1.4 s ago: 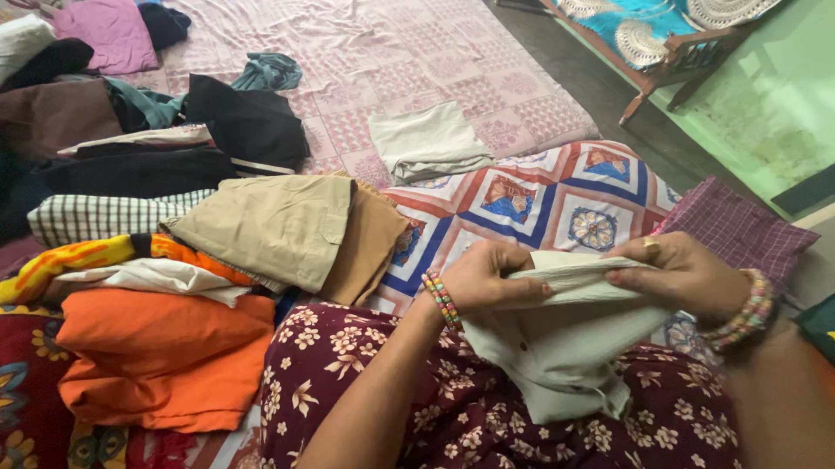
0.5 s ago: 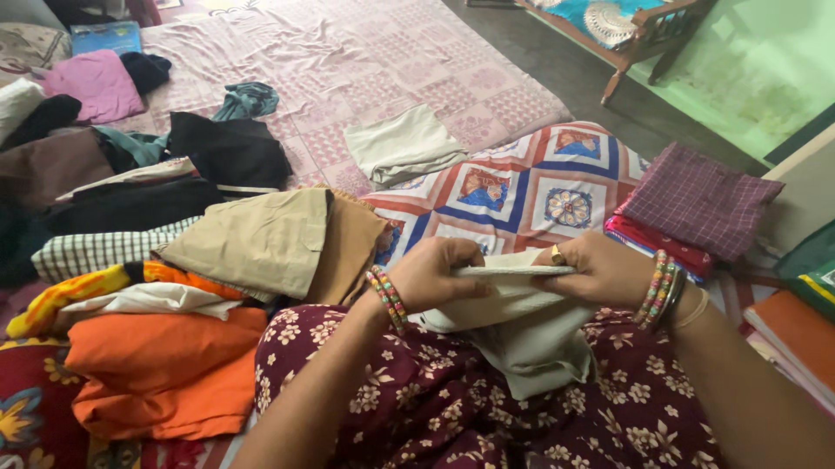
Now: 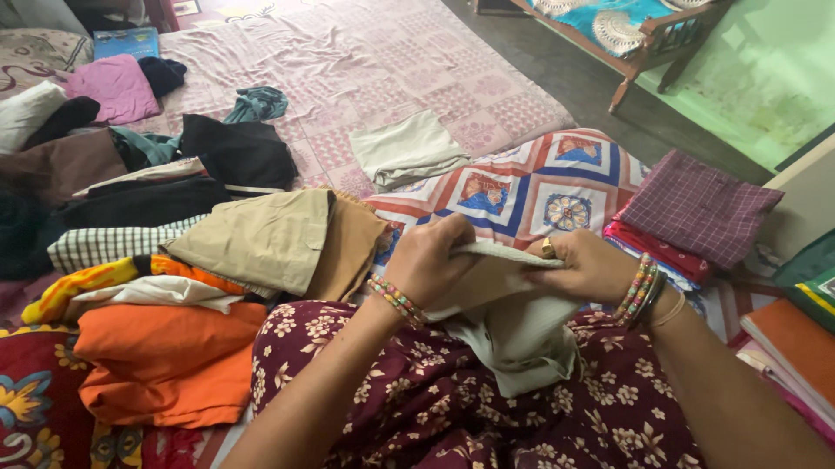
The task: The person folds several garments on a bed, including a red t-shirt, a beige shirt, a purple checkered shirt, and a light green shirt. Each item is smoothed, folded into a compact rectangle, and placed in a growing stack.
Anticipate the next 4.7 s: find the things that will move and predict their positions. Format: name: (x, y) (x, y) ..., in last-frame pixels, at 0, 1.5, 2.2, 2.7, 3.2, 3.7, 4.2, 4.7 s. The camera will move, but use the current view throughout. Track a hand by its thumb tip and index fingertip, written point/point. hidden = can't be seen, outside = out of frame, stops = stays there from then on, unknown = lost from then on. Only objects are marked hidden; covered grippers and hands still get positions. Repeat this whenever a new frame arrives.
light green shirt: (511, 313) (505, 307) (505, 287) (480, 237) (521, 65) (488, 233) (486, 234) (483, 224)
left hand: (478, 252)/(465, 241) (453, 288)/(427, 274) (411, 257)/(391, 249) (414, 144)/(408, 143) (390, 81)/(392, 76) (381, 310)/(380, 301) (399, 315)/(395, 306) (484, 294)/(486, 269)
right hand: (532, 280)/(517, 269) (557, 267)/(535, 262) (581, 245)/(560, 238) (557, 172)/(542, 164) (590, 99)/(587, 99) (541, 305)/(537, 303) (520, 306)/(532, 297) (512, 317)/(501, 269)

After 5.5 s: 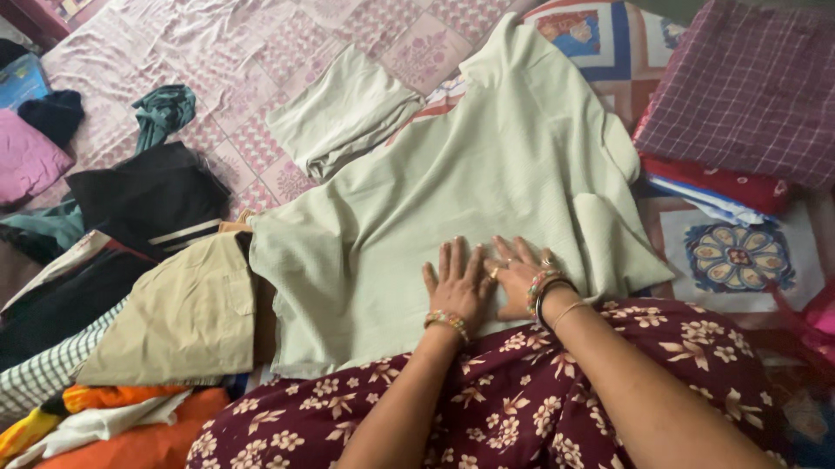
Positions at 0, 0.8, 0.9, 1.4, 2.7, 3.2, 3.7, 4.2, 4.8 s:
light green shirt: (450, 215) (466, 216) (454, 221) (431, 241) (435, 214) (436, 224) (474, 206) (471, 203) (464, 206)
left hand: (487, 275)/(469, 241) (388, 346)/(389, 316) (376, 348)/(373, 322) (350, 371)/(349, 348) (282, 291)/(289, 287) (413, 332)/(395, 286) (374, 311)/(372, 286) (345, 309)/(346, 304) (316, 297)/(318, 297)
right hand: (503, 318)/(484, 255) (510, 333)/(491, 260) (517, 334)/(493, 267) (556, 294)/(533, 278) (543, 192)/(529, 177) (462, 319)/(450, 270) (500, 281)/(484, 256) (502, 275)/(488, 257) (517, 261)/(496, 247)

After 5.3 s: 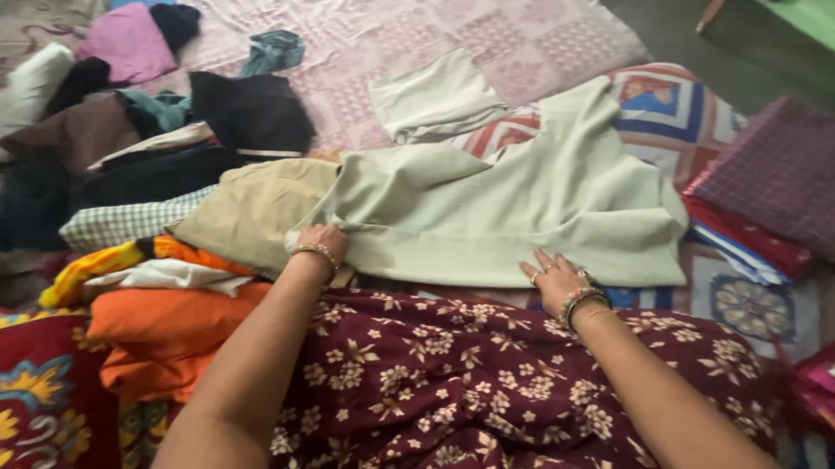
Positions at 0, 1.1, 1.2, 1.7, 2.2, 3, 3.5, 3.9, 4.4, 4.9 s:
light green shirt: (502, 208) (468, 226) (468, 222) (454, 232) (456, 229) (469, 224) (466, 217) (463, 215) (467, 218) (472, 220)
left hand: (334, 248)/(334, 247) (566, 229)/(569, 219) (583, 221)/(574, 217) (568, 251)/(584, 253) (590, 252)/(593, 251) (579, 221)/(582, 195) (581, 193)/(575, 202) (590, 190)/(589, 184) (567, 218)/(576, 194) (586, 225)/(587, 184)
right hand: (555, 292)/(523, 264) (593, 272)/(607, 258) (593, 272)/(606, 256) (594, 275)/(601, 260) (593, 278)/(602, 264) (589, 271)/(610, 262) (582, 271)/(594, 240) (573, 273)/(585, 247) (573, 274)/(584, 246) (576, 268)/(590, 237)

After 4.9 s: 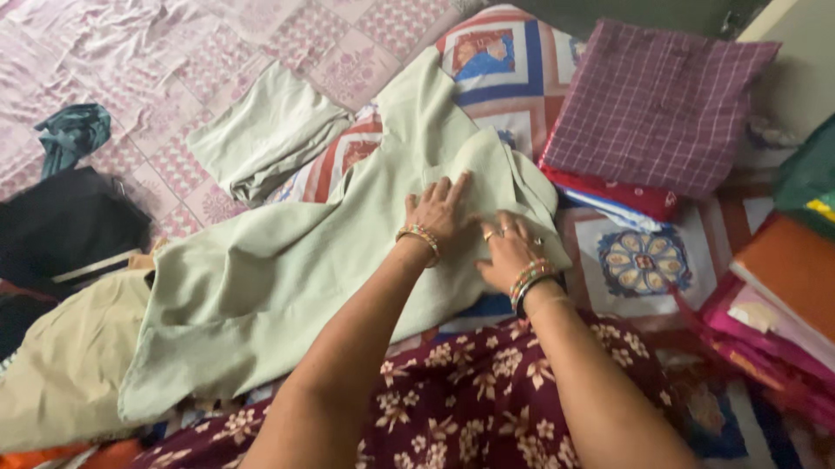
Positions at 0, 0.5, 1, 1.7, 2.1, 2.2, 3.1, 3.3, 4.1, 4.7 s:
light green shirt: (352, 261) (390, 264) (375, 257) (346, 276) (391, 268) (383, 272) (374, 277) (376, 278) (380, 280) (382, 280)
left hand: (475, 217)/(462, 170) (399, 135)/(371, 123) (406, 125)/(399, 112) (450, 242)/(462, 219) (389, 246)/(391, 229) (370, 253)/(371, 231) (239, 229)/(247, 209) (251, 229)/(260, 218) (257, 325)/(253, 320) (286, 254)/(281, 236)
right hand: (479, 271)/(484, 228) (470, 277)/(474, 228) (464, 242)/(470, 211) (508, 225)/(505, 221) (548, 215)/(552, 213) (546, 215)/(561, 200) (394, 258)/(381, 236) (391, 253)/(380, 237) (395, 255)/(394, 240) (419, 196)/(417, 174)

